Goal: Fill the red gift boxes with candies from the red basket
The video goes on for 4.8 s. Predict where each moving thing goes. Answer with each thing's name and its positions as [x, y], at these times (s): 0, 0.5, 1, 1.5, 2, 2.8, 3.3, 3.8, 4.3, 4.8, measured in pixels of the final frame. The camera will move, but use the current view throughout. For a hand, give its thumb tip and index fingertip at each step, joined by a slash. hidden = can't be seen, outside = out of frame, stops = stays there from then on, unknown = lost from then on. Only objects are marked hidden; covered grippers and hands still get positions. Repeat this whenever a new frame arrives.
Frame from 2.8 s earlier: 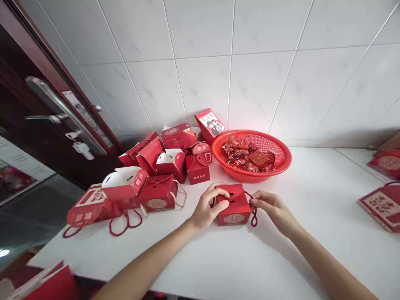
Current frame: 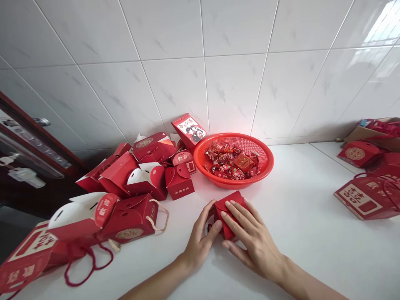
red gift box with round gold emblem: [229, 213] [301, 204] [355, 207] [352, 210] stops
red gift box with white interior and red cord: [153, 149] [153, 149] [153, 149] [153, 149] [153, 149] [158, 150] [171, 136] [229, 206] [229, 225] [229, 208]
red gift box with double-happiness print: [366, 197] [366, 197] [396, 192] [367, 184] stops
left hand: [217, 218]/[215, 200] [223, 221]/[227, 210] [222, 221]/[227, 214] [222, 222]/[226, 220] [195, 186]/[199, 190] [163, 135]/[161, 130] [136, 109]/[142, 103] [198, 202]/[210, 204] [207, 208]/[216, 210] [212, 199]/[221, 204]
right hand: [224, 239]/[220, 213] [300, 208]/[297, 194] [366, 206]/[359, 194] [270, 197]/[278, 208] [219, 242]/[232, 250] [220, 245]/[233, 251] [223, 224]/[230, 235] [256, 199]/[253, 208] [243, 208]/[252, 221] [254, 199]/[258, 213]

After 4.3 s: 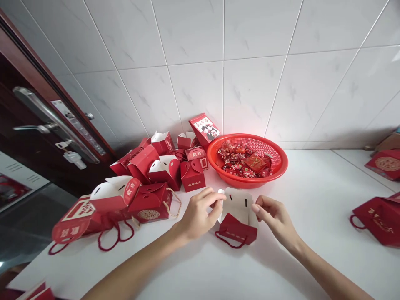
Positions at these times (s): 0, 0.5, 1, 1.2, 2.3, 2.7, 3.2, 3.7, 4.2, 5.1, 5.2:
red gift box with white interior and red cord: [238, 218] [238, 203] [234, 207] [233, 207] [235, 215] [235, 213] [233, 208] stops
left hand: [218, 198]/[226, 202] [223, 191]/[231, 197] [233, 237]/[235, 189] [235, 238]/[231, 186] [237, 245]/[229, 189] [242, 245]/[231, 191] [225, 178]/[227, 170] [236, 179]/[245, 177] [237, 170]/[243, 168] [232, 155]/[241, 150] [232, 155]/[240, 149]
right hand: [253, 202]/[261, 217] [265, 196]/[267, 210] [260, 196]/[264, 210] [258, 196]/[263, 211] [252, 159]/[252, 163] [245, 177]/[238, 177] [247, 169]/[243, 169] [255, 151]/[254, 152] [256, 150]/[255, 150] [255, 154]/[249, 150] [255, 154]/[249, 150]

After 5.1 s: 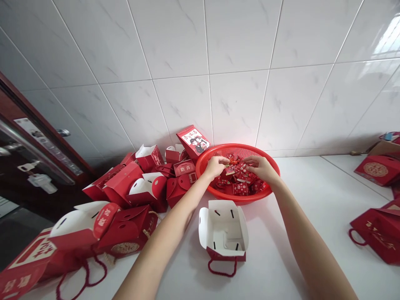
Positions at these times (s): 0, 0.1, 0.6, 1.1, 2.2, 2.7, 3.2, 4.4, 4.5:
dark red snack packet with gold lettering: hidden hidden hidden [244, 169] [252, 156] [249, 158] stops
left hand: [224, 168]/[232, 162] [223, 168]/[231, 162] [233, 169]/[235, 166] [239, 166]/[236, 166] [215, 149]/[216, 153] [222, 158]/[219, 157] [226, 164]/[224, 161] [231, 168]/[230, 164] [231, 169]/[229, 166]
right hand: [246, 167]/[240, 163] [247, 167]/[240, 163] [240, 172]/[232, 168] [239, 163]/[242, 170] [252, 156]/[253, 147] [250, 160]/[248, 151] [249, 161]/[247, 153] [251, 158]/[251, 151] [251, 158]/[251, 151]

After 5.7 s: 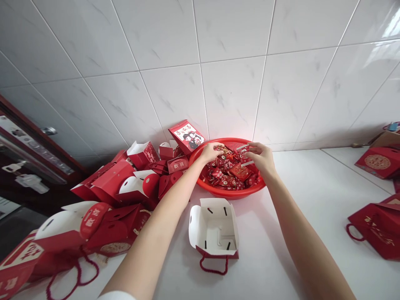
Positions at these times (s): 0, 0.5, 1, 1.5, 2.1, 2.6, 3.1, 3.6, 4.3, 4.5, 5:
dark red snack packet with gold lettering: [242, 153] [232, 159] [229, 162] [228, 155] [224, 157] [225, 159] [225, 160] [226, 157] [228, 160] [234, 153] [230, 163]
small red candy packet with gold ends: [221, 151] [219, 155] [215, 160] [212, 158] [209, 159] [207, 161] [206, 162] [208, 159] [207, 160] [205, 161] [211, 162]
left hand: [222, 152]/[226, 147] [225, 157]/[227, 149] [225, 164]/[226, 155] [225, 162]/[224, 151] [225, 165]/[226, 156] [223, 168]/[224, 164] [221, 170]/[221, 164] [224, 167]/[222, 157] [221, 171]/[225, 158] [215, 149]/[222, 154] [218, 155]/[225, 156]
right hand: [246, 153]/[245, 145] [234, 165]/[235, 157] [226, 167]/[232, 169] [228, 156]/[227, 154] [226, 162]/[224, 159] [225, 167]/[226, 162] [224, 169]/[226, 163] [226, 160]/[226, 159] [229, 167]/[229, 163] [235, 155]/[238, 156] [229, 156]/[233, 162]

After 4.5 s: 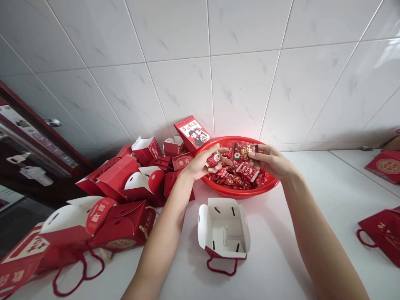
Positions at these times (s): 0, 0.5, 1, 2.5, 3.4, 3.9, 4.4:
red gift box with white interior and red cord: [224, 228] [224, 228] [224, 228] [224, 228] [224, 228] [217, 232] [207, 238]
dark red snack packet with gold lettering: [244, 152] [240, 163] [238, 169] [240, 196] [259, 199] [255, 203] [249, 204]
small red candy packet with gold ends: [214, 159] [219, 160] [225, 160] [215, 195] hidden hidden [205, 235]
left hand: [224, 147]/[230, 152] [226, 154]/[233, 154] [230, 149]/[235, 157] [221, 189]/[222, 187] [218, 229]/[223, 229] unknown
right hand: [246, 154]/[248, 156] [240, 155]/[242, 161] [229, 159]/[232, 168] [228, 185]/[231, 183] [247, 190]/[246, 190] [244, 196]/[242, 195] [242, 199]/[236, 196]

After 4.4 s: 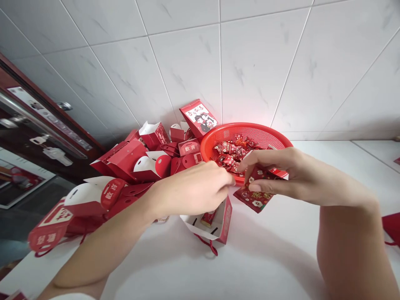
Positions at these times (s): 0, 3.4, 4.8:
red gift box with white interior and red cord: [209, 222] [219, 214] [219, 214]
dark red snack packet with gold lettering: [256, 192] [226, 219] [226, 219]
left hand: [226, 193]/[227, 205] [268, 144]/[256, 158] [238, 142]/[238, 144]

